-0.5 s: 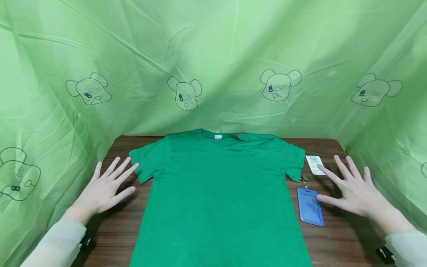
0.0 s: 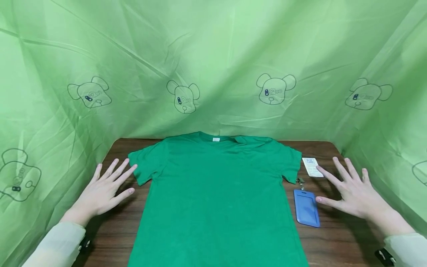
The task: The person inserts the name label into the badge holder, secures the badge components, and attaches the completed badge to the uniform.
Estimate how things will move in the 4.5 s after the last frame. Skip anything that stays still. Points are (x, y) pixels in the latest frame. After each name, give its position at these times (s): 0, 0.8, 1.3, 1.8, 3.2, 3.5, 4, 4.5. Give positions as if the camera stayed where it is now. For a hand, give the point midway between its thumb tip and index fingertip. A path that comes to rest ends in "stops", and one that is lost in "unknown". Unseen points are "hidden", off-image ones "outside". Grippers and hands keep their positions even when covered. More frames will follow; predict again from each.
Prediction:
left hand: (131, 179) (134, 178) (161, 169) (207, 164) (296, 188) (302, 199) (307, 202) (306, 195)

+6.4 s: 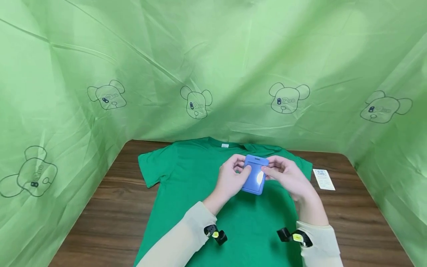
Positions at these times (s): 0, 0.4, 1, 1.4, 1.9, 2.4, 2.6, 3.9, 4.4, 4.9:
blue badge holder: (255, 175) (243, 174) (240, 179) (238, 180) (236, 182) (235, 183) (235, 183) (238, 177) stops
left hand: (250, 165) (238, 164) (235, 171) (233, 171) (233, 175) (233, 176) (233, 176) (237, 176) (234, 164) (236, 162)
right hand: (264, 167) (251, 167) (246, 172) (242, 173) (241, 164) (243, 161) (244, 160) (247, 155) (244, 156) (239, 159)

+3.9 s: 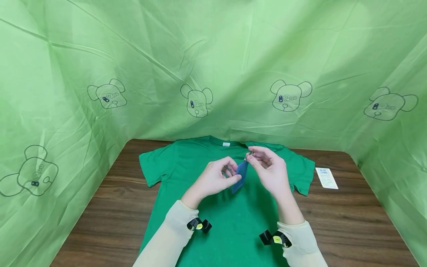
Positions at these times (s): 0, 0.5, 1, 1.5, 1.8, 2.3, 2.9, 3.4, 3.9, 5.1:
blue badge holder: (240, 177) (237, 173) (239, 175) (237, 170) (236, 172) (234, 168) (236, 169) (237, 169) stops
metal badge clip with clear strap: (250, 154) (245, 155) (243, 157) (241, 157) (241, 158) (238, 159) (240, 160) stops
left hand: (238, 175) (235, 163) stops
right hand: (248, 153) (245, 154) (240, 158) stops

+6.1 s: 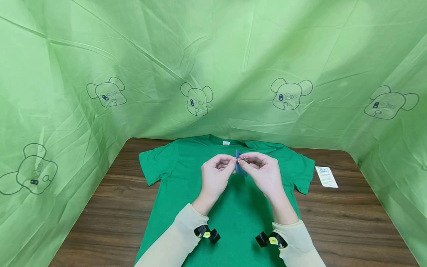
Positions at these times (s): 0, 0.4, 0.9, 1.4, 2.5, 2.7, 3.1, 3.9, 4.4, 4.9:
right hand: (239, 159) (240, 159) (241, 158) (243, 157) (248, 156) stops

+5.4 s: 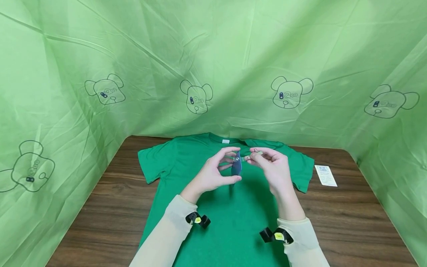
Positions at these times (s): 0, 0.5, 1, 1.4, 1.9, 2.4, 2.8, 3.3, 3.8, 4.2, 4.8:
blue badge holder: (237, 165) (231, 159) (230, 158) stops
metal badge clip with clear strap: (252, 156) (260, 153) (266, 151) (272, 149) (306, 156) (326, 172) (321, 183) (320, 192) (323, 201) stops
left hand: (240, 164) (233, 159) (231, 156) stops
right hand: (251, 152) (261, 148) (265, 146) (270, 148) (300, 154) (322, 173) (318, 184) (318, 190) (317, 187) (311, 180) (278, 163)

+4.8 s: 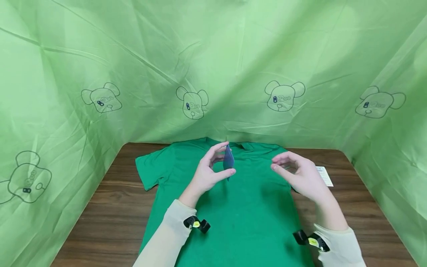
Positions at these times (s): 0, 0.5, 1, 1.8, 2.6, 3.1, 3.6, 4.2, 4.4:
left hand: (230, 157) (233, 159) (234, 162) (224, 156) (221, 156) (222, 156) (222, 157) stops
right hand: (274, 164) (244, 153) (244, 159) stops

